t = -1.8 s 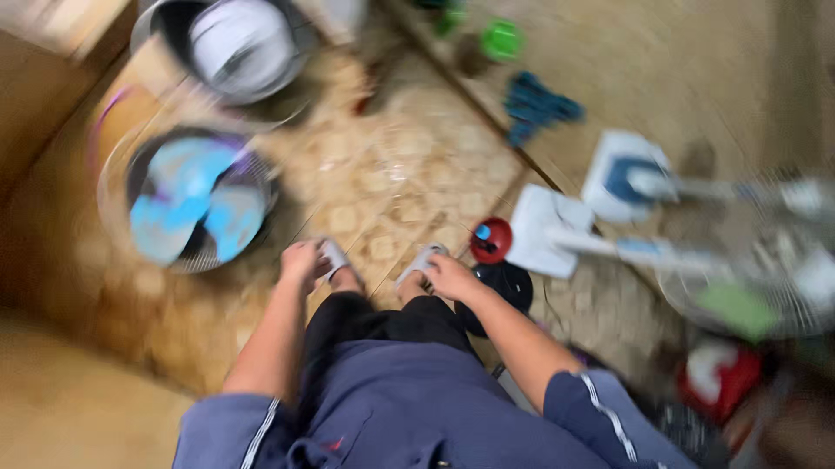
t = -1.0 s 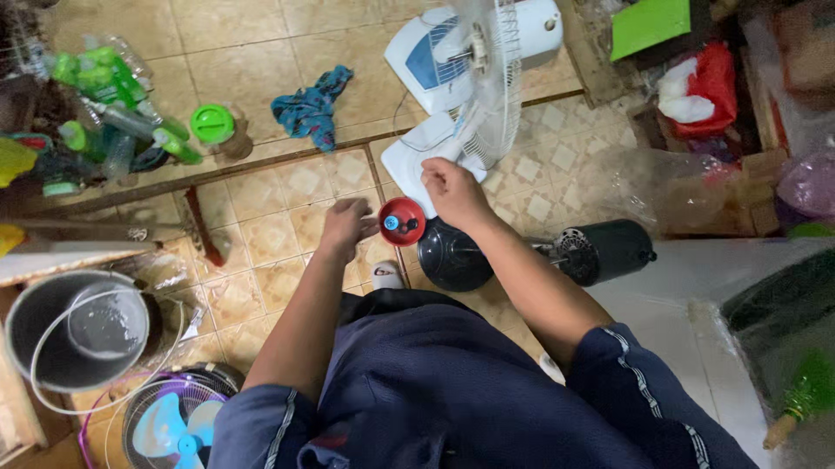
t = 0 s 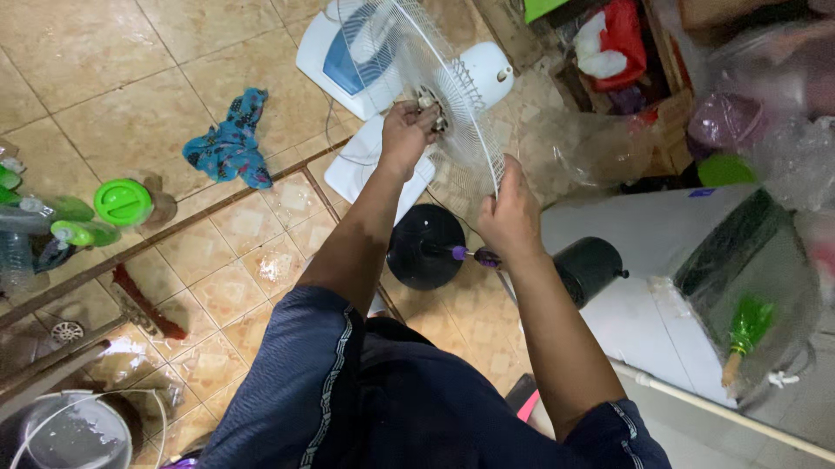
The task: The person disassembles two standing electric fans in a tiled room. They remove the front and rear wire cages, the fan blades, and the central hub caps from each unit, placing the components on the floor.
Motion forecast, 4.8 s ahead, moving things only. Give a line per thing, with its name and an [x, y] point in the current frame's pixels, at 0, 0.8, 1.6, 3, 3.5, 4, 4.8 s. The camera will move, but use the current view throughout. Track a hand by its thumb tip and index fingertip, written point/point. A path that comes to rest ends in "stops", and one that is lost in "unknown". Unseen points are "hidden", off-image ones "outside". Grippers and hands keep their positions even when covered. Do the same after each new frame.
left hand: [431, 112]/[425, 104] [437, 104]/[439, 118] [435, 117]/[423, 102] [415, 103]/[430, 119] [426, 107]/[417, 104] [421, 105]/[415, 106] [437, 124]/[419, 99]

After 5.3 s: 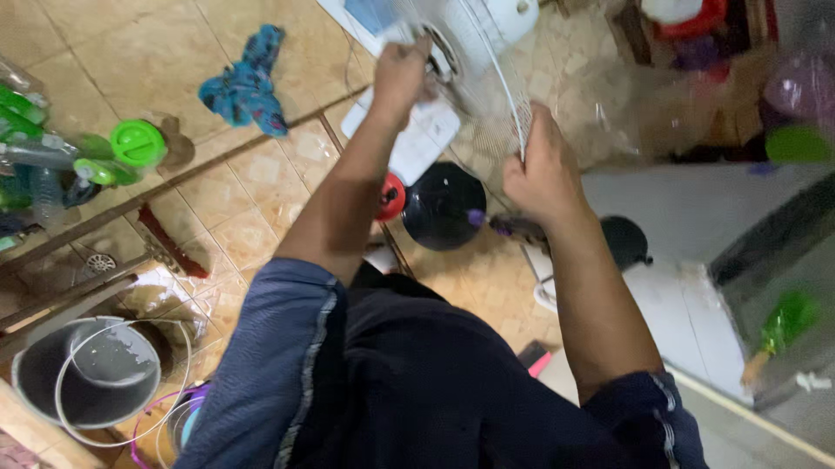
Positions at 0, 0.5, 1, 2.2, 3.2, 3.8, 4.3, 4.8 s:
white rear wire fan cage: [472, 63] [501, 88] [510, 112] [485, 80] [486, 82] [481, 80] [443, 91] [353, 121]
white plastic lock nut: [433, 59] [430, 58] [437, 66] [432, 49] [436, 57] [436, 56] [424, 86] [380, 131]
left hand: [427, 43]/[426, 47] [418, 45]/[424, 57] [439, 62]/[432, 54] [433, 48]/[423, 43] [427, 42]/[434, 57] [429, 46]/[437, 62] [408, 68]/[430, 89] [368, 115]/[377, 126]
right hand: [518, 152]/[530, 97] [507, 159]/[518, 105] [515, 154]/[528, 98] [519, 152]/[537, 93] [527, 152]/[534, 93] [526, 148]/[533, 93] [542, 132]/[541, 94] [487, 165]/[473, 134]

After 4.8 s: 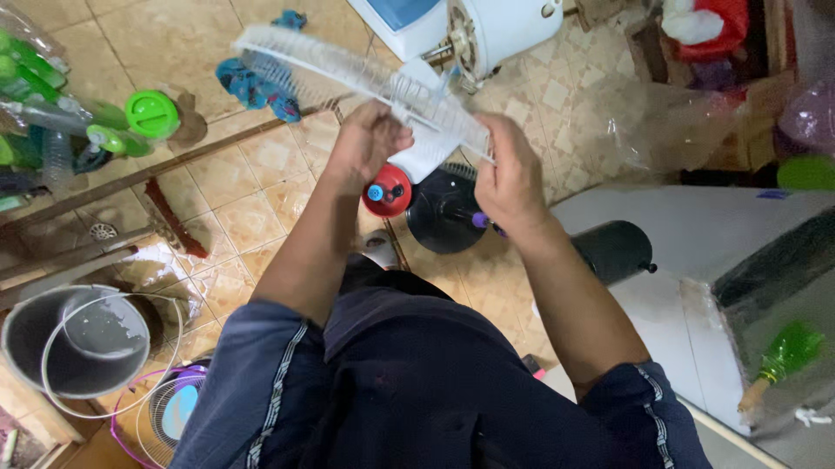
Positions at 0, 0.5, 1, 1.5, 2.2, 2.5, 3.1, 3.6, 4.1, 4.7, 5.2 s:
white rear wire fan cage: [365, 91] [329, 187] [307, 297] [246, 412] outside [210, 445] [223, 423] [204, 412] stops
white plastic lock nut: [391, 117] [323, 196] [289, 294] [270, 384] [264, 450] [261, 431] [266, 407] [287, 367] [348, 289] [411, 210] [385, 177]
left hand: [381, 99]/[389, 112] [335, 220]/[324, 209] [273, 328]/[281, 319] [240, 437]/[250, 430] outside [241, 457]/[242, 453] [251, 420]/[248, 429] [250, 404]/[254, 392] [239, 367]/[263, 348] [321, 322]/[327, 322] [338, 330]/[342, 330]
right hand: [494, 152]/[483, 117] [434, 194]/[431, 183] [388, 270]/[379, 257] [314, 379]/[298, 370] [236, 427]/[229, 425] [248, 404]/[245, 402] [290, 351]/[292, 350] [269, 375]/[261, 368] [281, 363]/[273, 359] [403, 213]/[404, 212] [405, 282]/[411, 279]

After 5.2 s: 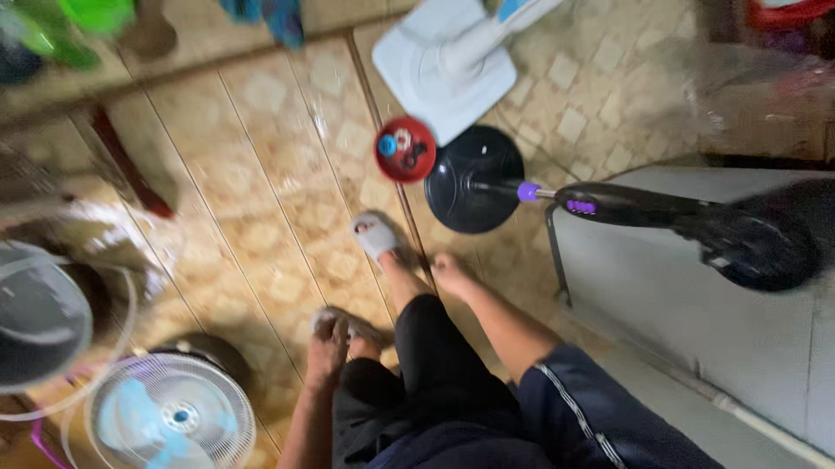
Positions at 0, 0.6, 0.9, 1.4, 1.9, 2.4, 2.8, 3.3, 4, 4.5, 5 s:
left hand: [343, 319]/[346, 319] [279, 347]/[281, 342] [301, 302]/[300, 301] [251, 218]/[255, 230] [155, 28]/[168, 44] outside/[272, 17] outside outside outside outside outside
right hand: [429, 264]/[434, 261] [477, 255]/[481, 253] [479, 181]/[480, 185] [444, 176]/[458, 182] [366, 103]/[364, 113] [404, 28]/[393, 35] [417, 47]/[409, 55] outside outside outside outside

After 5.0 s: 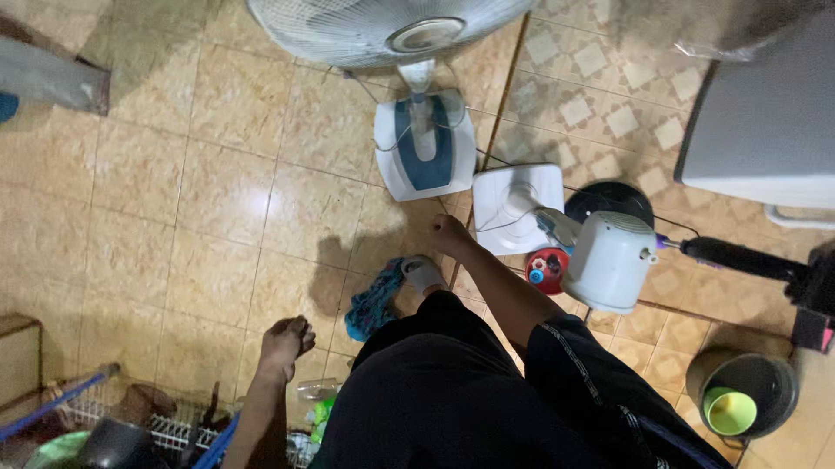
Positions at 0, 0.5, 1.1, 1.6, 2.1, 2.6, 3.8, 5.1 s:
front wire fan cage with centre badge: [391, 31] [391, 31] [391, 31] [391, 31] [391, 31] [391, 31] outside outside
light blue fan rim ring: [258, 16] [258, 16] [258, 16] [258, 16] [258, 16] [258, 16] outside outside
left hand: [303, 322]/[308, 324] [293, 160]/[292, 167] outside outside outside outside outside outside
right hand: [429, 231]/[434, 234] [467, 180]/[463, 179] outside outside outside outside outside outside

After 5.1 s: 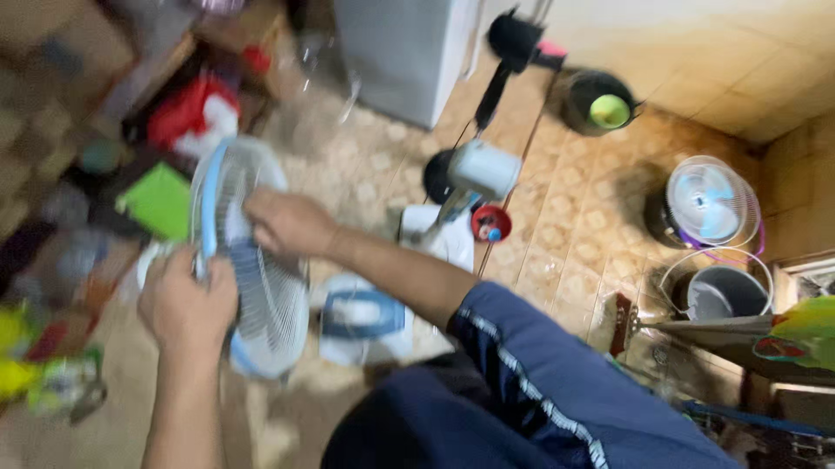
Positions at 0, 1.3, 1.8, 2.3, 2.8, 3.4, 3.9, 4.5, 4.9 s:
front wire fan cage with centre badge: [267, 261] [280, 248] [277, 253] [276, 245] [277, 260] [269, 251] [313, 243] [385, 252] [397, 269]
light blue fan rim ring: [209, 228] [212, 240] [208, 205] [207, 202] [205, 214] [189, 250] [172, 275] [191, 315] [178, 364]
left hand: [216, 258]/[198, 250] [218, 256]/[206, 252] [231, 250]/[215, 233] [231, 252]/[208, 233] [228, 255]/[201, 232] [196, 256]/[173, 232] [170, 264]/[168, 246] [175, 306]/[171, 280] [118, 310]/[119, 294]
right hand: [261, 230]/[250, 210] [262, 217]/[258, 209] [257, 218]/[256, 208] [258, 216]/[258, 206] [255, 216]/[254, 208] [263, 218]/[261, 210] [320, 218]/[318, 213] [392, 243]/[393, 242] [404, 259]/[403, 256]

